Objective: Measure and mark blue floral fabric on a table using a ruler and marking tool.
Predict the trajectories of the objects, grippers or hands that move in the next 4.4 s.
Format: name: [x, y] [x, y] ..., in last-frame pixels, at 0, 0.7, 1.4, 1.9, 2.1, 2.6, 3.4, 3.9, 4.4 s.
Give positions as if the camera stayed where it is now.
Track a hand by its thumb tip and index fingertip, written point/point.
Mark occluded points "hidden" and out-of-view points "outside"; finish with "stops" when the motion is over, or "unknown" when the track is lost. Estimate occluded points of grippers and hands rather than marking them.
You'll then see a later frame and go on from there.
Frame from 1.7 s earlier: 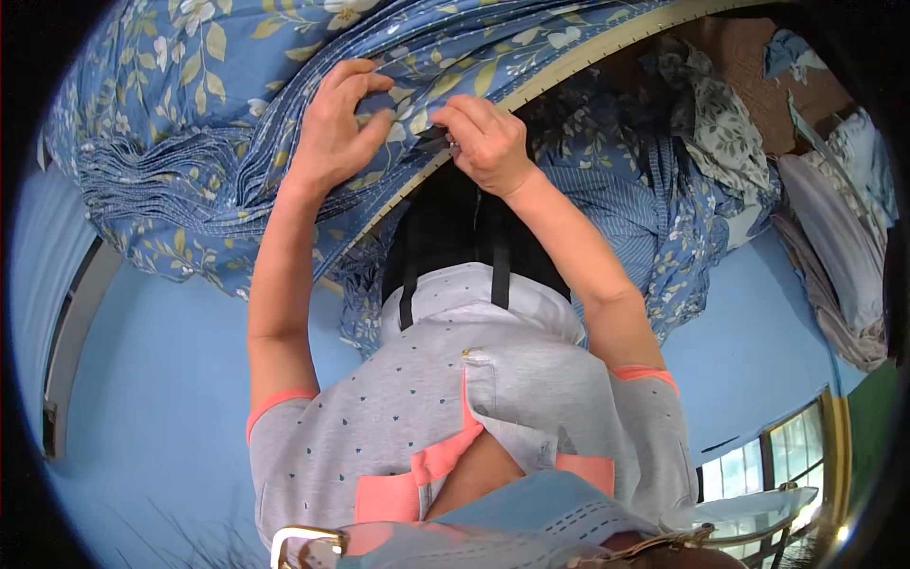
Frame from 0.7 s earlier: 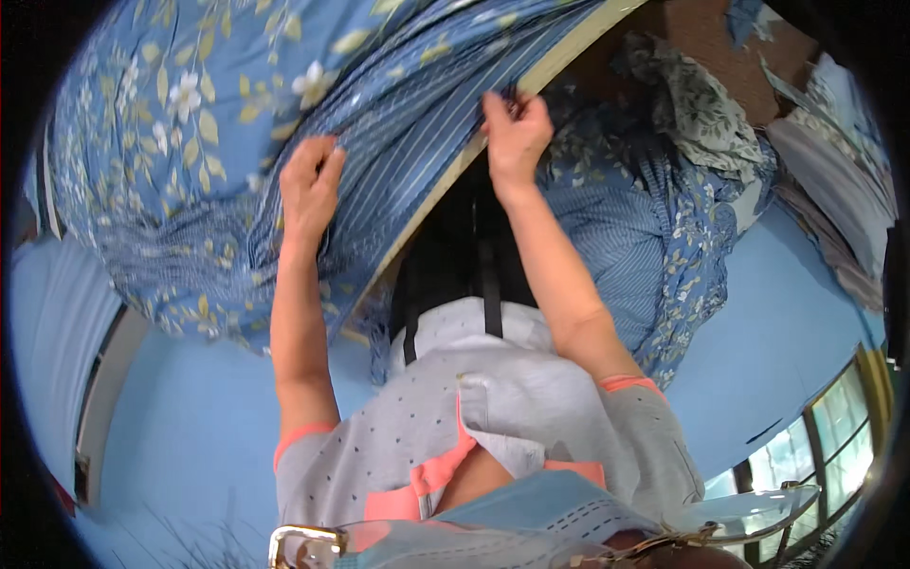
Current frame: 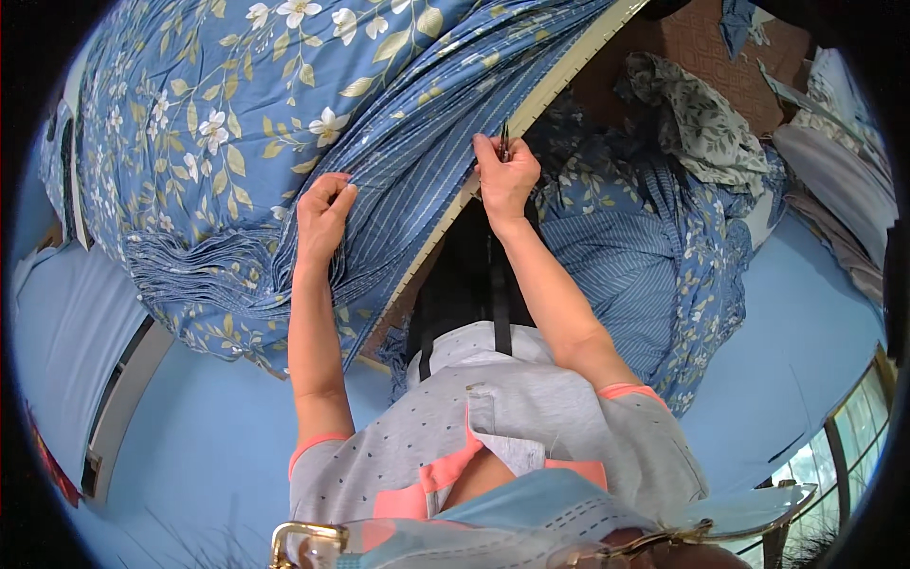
black thread snips: [505, 142] [463, 116] [510, 143] [488, 166] [495, 168] [502, 158] [511, 180] [467, 185] [463, 177]
stack of blue floral fabric: [284, 156] [290, 160] [278, 217] [279, 227] [279, 228] [287, 235] [297, 234] stops
left hand: [351, 190]/[346, 200] [378, 205]/[358, 199] [349, 187]/[341, 187] [351, 184]/[342, 183] [353, 183]/[344, 184] [379, 186]/[379, 181] [452, 171]/[452, 160] [442, 180]/[437, 180] [446, 184]/[440, 182]
right hand: [478, 138]/[483, 152] [435, 107]/[432, 108] [482, 142]/[481, 135] [457, 175]/[463, 162] [465, 174]/[469, 172] [478, 154]/[483, 156] [502, 179]/[501, 167] [468, 193]/[467, 172] [470, 184]/[468, 169]

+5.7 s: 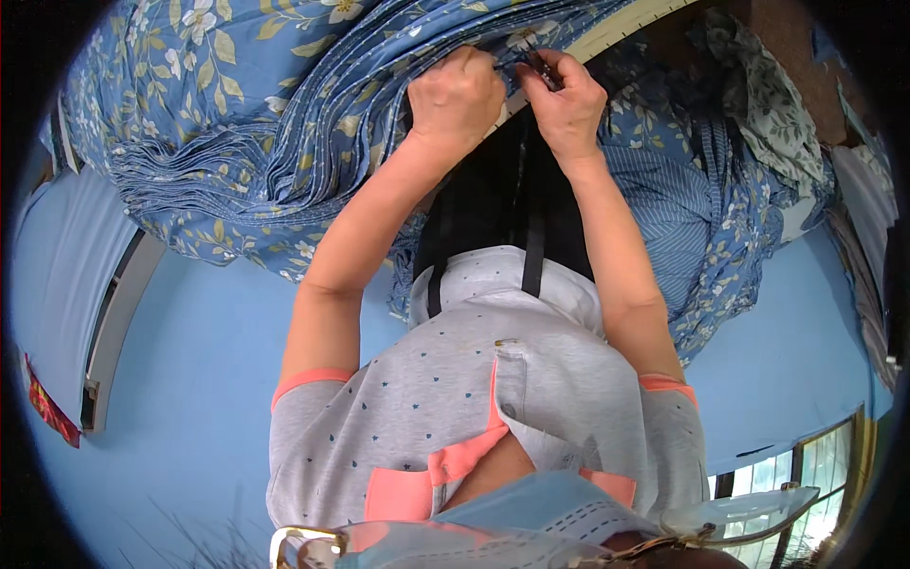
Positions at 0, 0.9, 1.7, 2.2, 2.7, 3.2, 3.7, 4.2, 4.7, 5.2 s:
black thread snips: [545, 71] [554, 75] [541, 79] [522, 70] [584, 85] [556, 72] [560, 72] [551, 77] [543, 67] [537, 58]
stack of blue floral fabric: [299, 107] [296, 113] [297, 118] [294, 109] [293, 109] [298, 110] [295, 120] stops
left hand: [489, 72]/[489, 70] [504, 78]/[499, 66] [496, 58]/[498, 57] [497, 58]/[499, 59] [546, 165]/[555, 153] [465, 115]/[460, 88] [429, 102]/[434, 92] [457, 111]/[446, 88] [442, 102]/[433, 99] [431, 95]/[423, 95]
right hand: [521, 67]/[538, 55] [523, 72]/[524, 74] [536, 82]/[544, 62] [530, 80]/[532, 64] [578, 90]/[588, 73] [525, 72]/[518, 61] [531, 68]/[523, 61] [520, 77]/[514, 61] [504, 65]/[509, 52] [511, 55]/[517, 70]

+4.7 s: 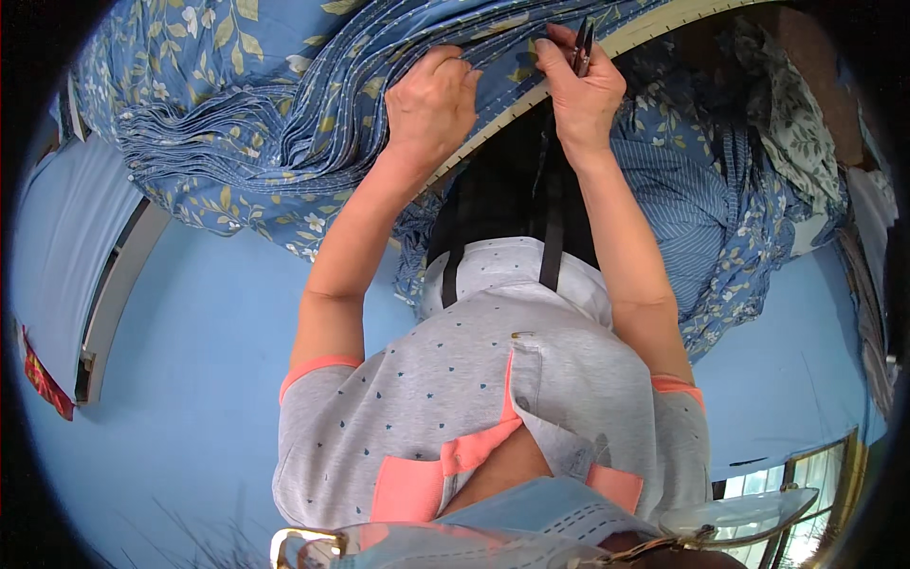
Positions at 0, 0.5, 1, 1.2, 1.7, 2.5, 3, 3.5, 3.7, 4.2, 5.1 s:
black thread snips: [582, 50] [576, 40] [561, 30] [552, 21] [539, 5] [542, 5] [566, 26] [618, 79] [594, 82] [533, 96] outside
stack of blue floral fabric: [310, 85] [309, 81] [297, 78] [292, 70] [287, 60] [285, 60] [285, 65] [292, 83] [301, 86] [311, 66] [285, 78]
left hand: [474, 75]/[465, 71] [464, 66]/[455, 66] [429, 33]/[424, 46] [423, 28]/[420, 42] [421, 26]/[420, 36] [423, 27]/[417, 39] [421, 27]/[417, 39] [421, 26]/[416, 34] [435, 23]/[425, 27] [431, 34]/[419, 34] [392, 49]/[378, 50]
right hand: [542, 43]/[547, 31] [550, 34]/[554, 50] [531, 25]/[555, 7] [527, 18]/outside [533, 9]/outside [538, 8]/outside [535, 11]/outside [611, 54]/[606, 56] [535, 103]/[532, 102] [497, 79]/[507, 91] outside

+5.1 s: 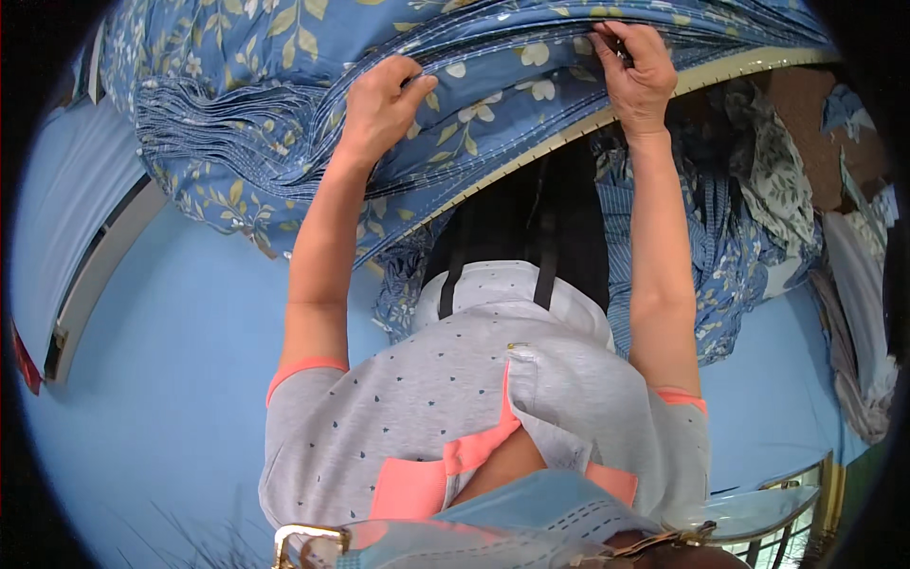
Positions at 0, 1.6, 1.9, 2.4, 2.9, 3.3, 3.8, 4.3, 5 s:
black thread snips: [620, 50] outside outside [678, 8] [622, 23] [672, 69] [625, 36] [668, 76] [655, 21]
stack of blue floral fabric: [334, 85] [398, 32] [390, 19] [371, 38] [370, 46] [386, 45] [387, 40] [386, 53] [411, 57]
left hand: [433, 80]/[418, 77] [399, 72]/[391, 77] [396, 66]/[388, 73] [402, 45]/[396, 67] stops
right hand: [591, 34]/[599, 22] outside outside [686, 19]/outside [618, 17]/[609, 1] [663, 60]/[676, 58] [618, 30]/[620, 10] [639, 60]/[651, 53] [652, 30]/[649, 7]

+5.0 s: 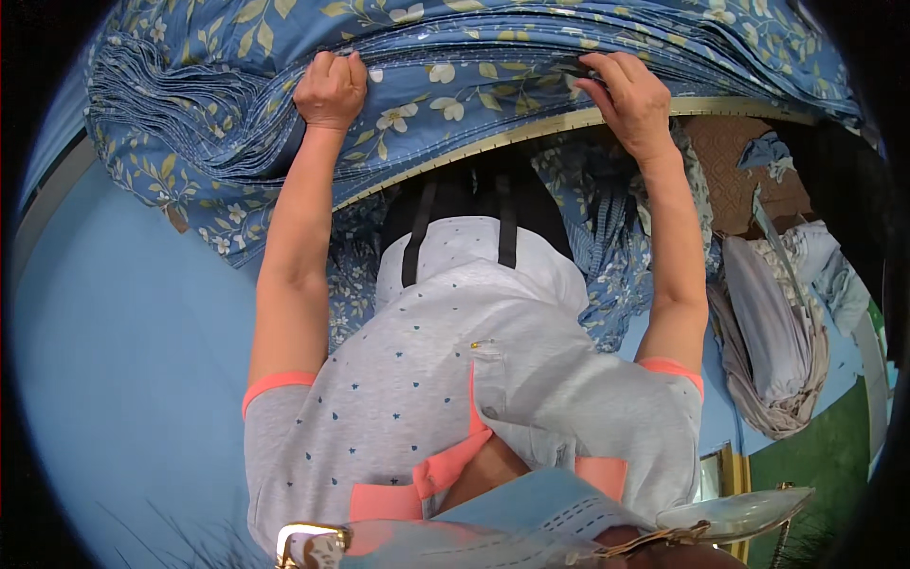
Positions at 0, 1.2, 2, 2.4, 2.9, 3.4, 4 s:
black thread snips: [586, 71] [565, 57] [578, 78] [556, 75] [621, 159] [537, 79] [576, 94]
stack of blue floral fabric: [363, 64] [376, 68] [376, 65] [374, 63] [376, 56] [368, 52] [331, 40]
left hand: [357, 49]/[346, 71] [354, 53]/[345, 71] [352, 55]/[343, 76] [352, 53]/[343, 72] [351, 52]/[342, 73] [354, 52]/[343, 72] [516, 90]/[525, 83]
right hand: [581, 77]/[585, 59] [578, 63]/[569, 46] [575, 85]/[575, 66] [550, 76]/[552, 61] [604, 142]/[615, 141] [519, 69]/[532, 72] [545, 87]/[549, 88]

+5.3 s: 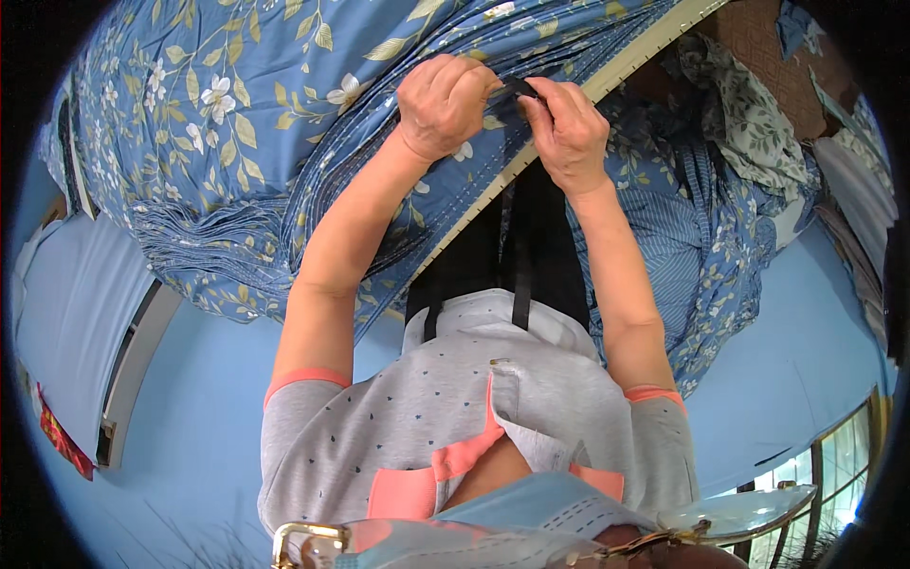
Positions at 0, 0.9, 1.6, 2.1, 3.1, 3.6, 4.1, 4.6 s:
black thread snips: [523, 88] [624, 142] [589, 107] [598, 110] [565, 58] [747, 319] [773, 423] [778, 438]
stack of blue floral fabric: [291, 135] [293, 156] [324, 218] [316, 235] [306, 200] [294, 155] [283, 73] [293, 38]
left hand: [493, 78]/[489, 78] [539, 234]/[558, 220] [423, 243]/[418, 236] [411, 250]/[407, 250] [340, 181]/[330, 183] [334, 164]/[325, 165] stops
right hand: [525, 100]/[533, 81] [599, 123]/[600, 108] [559, 111]/[554, 100] [565, 102]/[567, 90] [544, 56]/[554, 33] [751, 291]/[760, 285] [784, 390]/[810, 428] [793, 408]/[820, 447]

